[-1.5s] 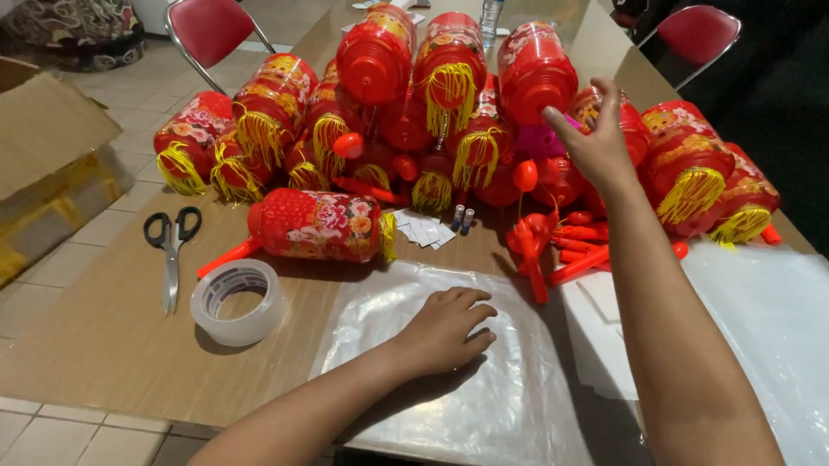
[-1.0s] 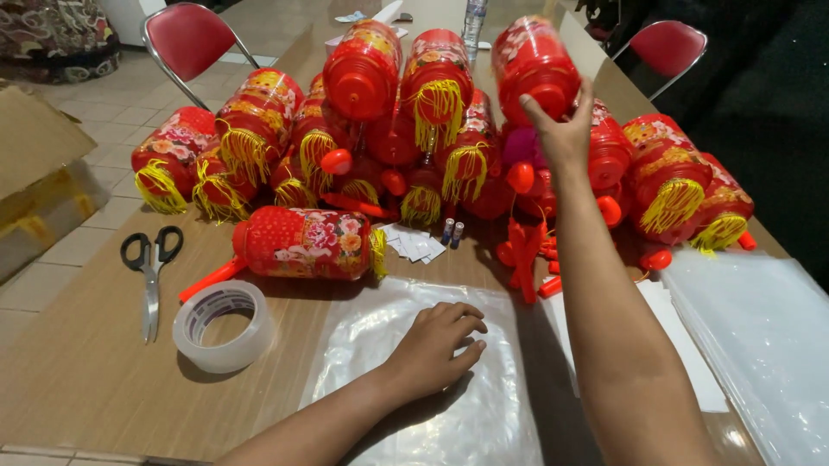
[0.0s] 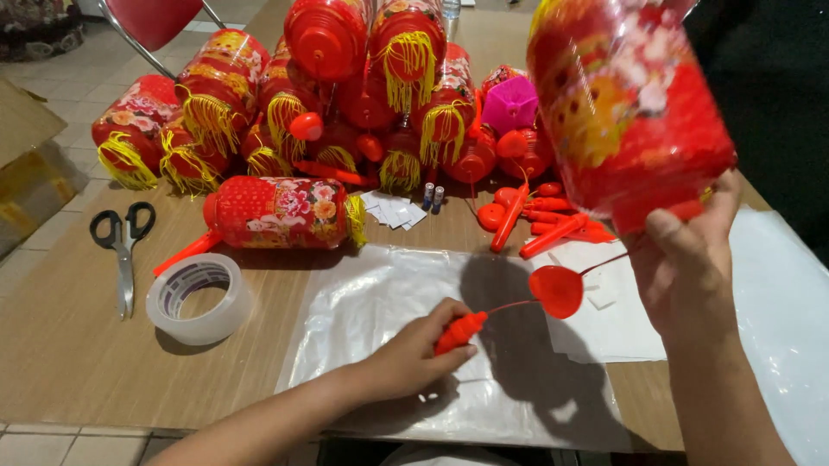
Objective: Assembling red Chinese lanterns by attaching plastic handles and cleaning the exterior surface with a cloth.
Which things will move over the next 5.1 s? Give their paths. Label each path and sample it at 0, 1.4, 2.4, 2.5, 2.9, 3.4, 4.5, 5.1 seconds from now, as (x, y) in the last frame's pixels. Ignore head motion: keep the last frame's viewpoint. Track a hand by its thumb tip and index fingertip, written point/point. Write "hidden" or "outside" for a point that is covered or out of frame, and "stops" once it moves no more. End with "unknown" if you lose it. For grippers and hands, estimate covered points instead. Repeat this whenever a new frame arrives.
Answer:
red lantern with yellow tassel: (628, 110) (497, 251) stops
red plastic handle tube: (459, 333) (483, 333) (466, 338) (470, 331) (463, 339) (463, 340) (391, 236) (401, 243)
red handle cap with wire and heart: (478, 318) hidden hidden hidden hidden hidden (480, 368) (470, 369)
left hand: (472, 351)/(469, 328) (460, 358)/(469, 335) (487, 325)/(476, 345) (499, 362)/(480, 320) (486, 356)/(467, 357) (487, 351)/(471, 306) (396, 222)/(409, 205) (411, 243)/(409, 215)
right hand: (652, 216)/(695, 148) (491, 301)/(519, 343) (491, 312)/(508, 338) (500, 304)/(522, 339) (488, 320)/(506, 345) (493, 315)/(511, 343) (455, 384)/(479, 373) (429, 178)/(423, 165)

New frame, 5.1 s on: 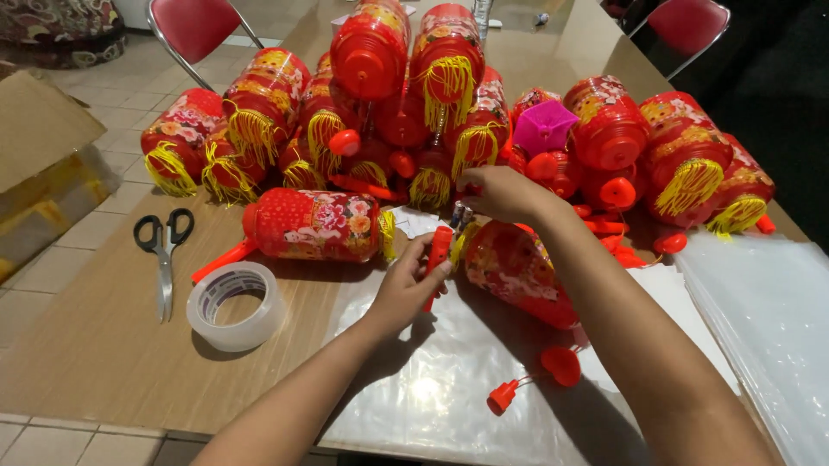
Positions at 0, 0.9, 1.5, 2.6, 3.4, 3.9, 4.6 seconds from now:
red plastic handle tube: (435, 265) (445, 273) (470, 292) (468, 291) (467, 286) (466, 288) (479, 296)
red handle cap with wire and heart: (503, 397) (503, 397) (503, 397) (503, 397) (503, 396) (502, 403) (517, 299)
pair of AA batteries: (461, 215) (466, 192) (501, 266) (488, 273) (477, 269) (483, 269) (497, 292)
left hand: (446, 266)/(445, 238) (459, 279)/(457, 249) (478, 307)/(482, 273) (474, 309)/(478, 273) (477, 304)/(476, 273) (476, 303)/(477, 270) (469, 314)/(491, 278)
right hand: (463, 202)/(457, 188) (475, 190)/(463, 176) (509, 265)/(489, 242) (495, 266)/(475, 239) (510, 418)/(509, 380) (501, 415)/(494, 400) (507, 320)/(509, 286)

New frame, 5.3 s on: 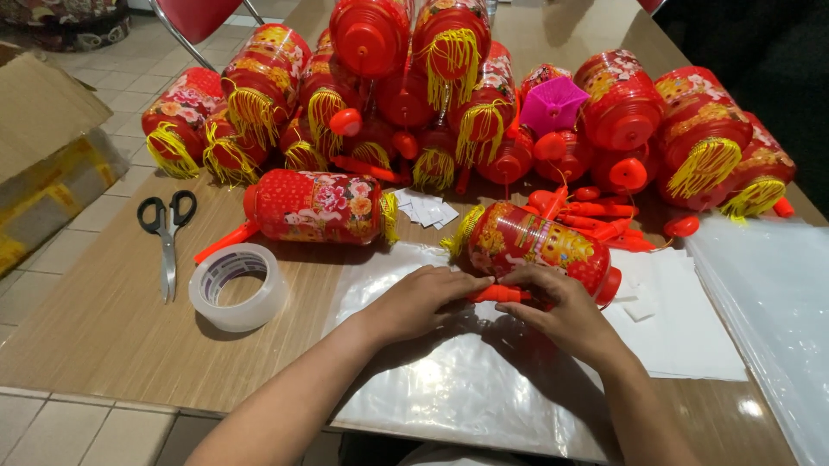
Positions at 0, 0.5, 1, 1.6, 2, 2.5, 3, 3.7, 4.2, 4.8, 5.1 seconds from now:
left hand: (472, 311)/(491, 283) (474, 317)/(494, 295) (486, 316)/(500, 284) (484, 308)/(486, 291) (477, 321)/(487, 294) (482, 320)/(488, 290) (471, 300)/(474, 290) (475, 301)/(477, 285) (481, 310)/(490, 271) (482, 311)/(483, 281) (476, 308)/(481, 291)
right hand: (501, 310)/(500, 281) (500, 322)/(496, 297) (505, 304)/(499, 297) (500, 299)/(492, 291) (497, 300)/(484, 294) (500, 308)/(489, 297) (504, 306)/(492, 287) (505, 315)/(500, 285) (514, 304)/(501, 287) stops

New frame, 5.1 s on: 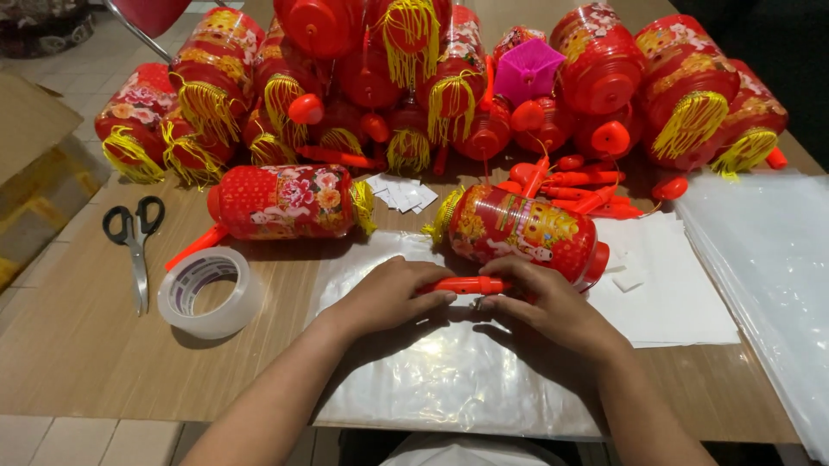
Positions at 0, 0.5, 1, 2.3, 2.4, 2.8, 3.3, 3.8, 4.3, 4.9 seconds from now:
red plastic handle tube: (459, 285) (462, 285) (462, 288) (448, 294) (448, 296) (449, 295) (471, 301) (458, 301) (464, 300) (454, 302)
red handle cap with wire and heart: (494, 285) (497, 285) (494, 289) (481, 295) (479, 298) (482, 295) (497, 300) (486, 300) stops
left hand: (452, 298)/(459, 278) (456, 295)/(466, 279) (462, 300)/(466, 279) (462, 307)/(432, 301) (467, 310)/(432, 301) (461, 306)/(441, 303) (461, 312)/(454, 297) (454, 309)/(452, 305) (459, 311)/(448, 301) (451, 307)/(452, 298)
right hand: (483, 306)/(473, 278) (482, 300)/(469, 288) (482, 301)/(463, 277) (474, 308)/(461, 284) (471, 310)/(458, 284) (472, 307)/(458, 285) (478, 313)/(467, 314) (471, 310)/(460, 303) (474, 308)/(461, 304) (471, 319)/(460, 291)

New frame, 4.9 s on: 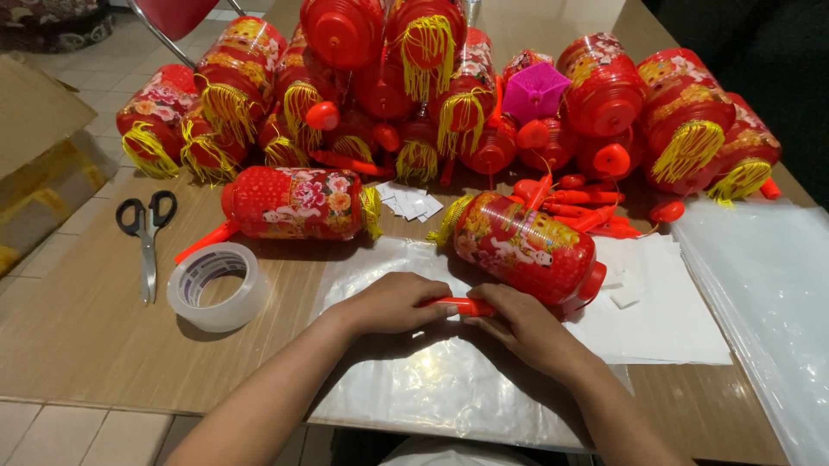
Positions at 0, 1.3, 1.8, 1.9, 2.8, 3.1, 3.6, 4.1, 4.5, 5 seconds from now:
red plastic handle tube: (456, 307) (436, 316) (441, 312) (455, 309) (469, 294) (475, 297) (476, 293) (473, 297) stops
red handle cap with wire and heart: (484, 308) (478, 315) (483, 313) (484, 311) (500, 292) stops
left hand: (453, 310)/(454, 303) (446, 308)/(443, 328) (448, 309)/(451, 323) (452, 306)/(450, 320) (466, 300)/(460, 300) (467, 311)/(468, 286) (469, 307)/(469, 281) (470, 311)/(471, 286) stops
right hand: (471, 323)/(462, 296) (468, 331)/(470, 311) (470, 327)/(473, 312) (471, 326)/(475, 309) (481, 299)/(480, 272) (490, 305)/(490, 296) (484, 295)/(486, 296) (493, 302)/(483, 287) (485, 305)/(482, 277) (475, 322)/(476, 303)

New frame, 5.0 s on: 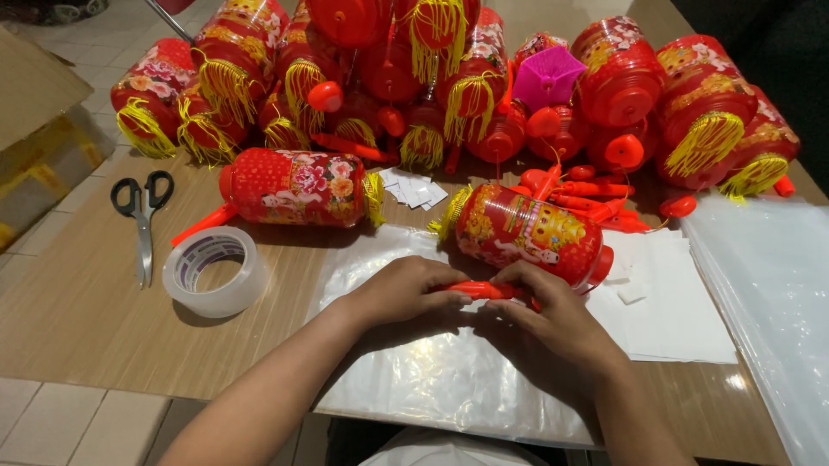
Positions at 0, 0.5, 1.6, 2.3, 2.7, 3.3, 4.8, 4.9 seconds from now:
red plastic handle tube: (471, 290) (452, 258) (504, 264) (497, 273) (518, 268) (575, 247) (569, 251) (568, 251)
red handle cap with wire and heart: (505, 291) (505, 301) (488, 307) stops
pair of AA batteries: hidden (475, 251) (443, 252) (453, 285) (451, 280) (420, 165) (448, 164) (450, 171)
left hand: (468, 300)/(474, 283) (457, 271)/(467, 264) (435, 225)/(474, 242) (453, 246)/(485, 271) (460, 257)/(463, 266) (434, 177)/(424, 166) (456, 169)/(454, 156) (457, 181)/(456, 170)
right hand: (479, 316)/(480, 296) (492, 316)/(494, 296) (517, 281)/(516, 253) (506, 287)/(504, 256) (518, 279)/(521, 256) (584, 247)/(593, 234) (577, 256)/(588, 244) (575, 255)/(586, 243)

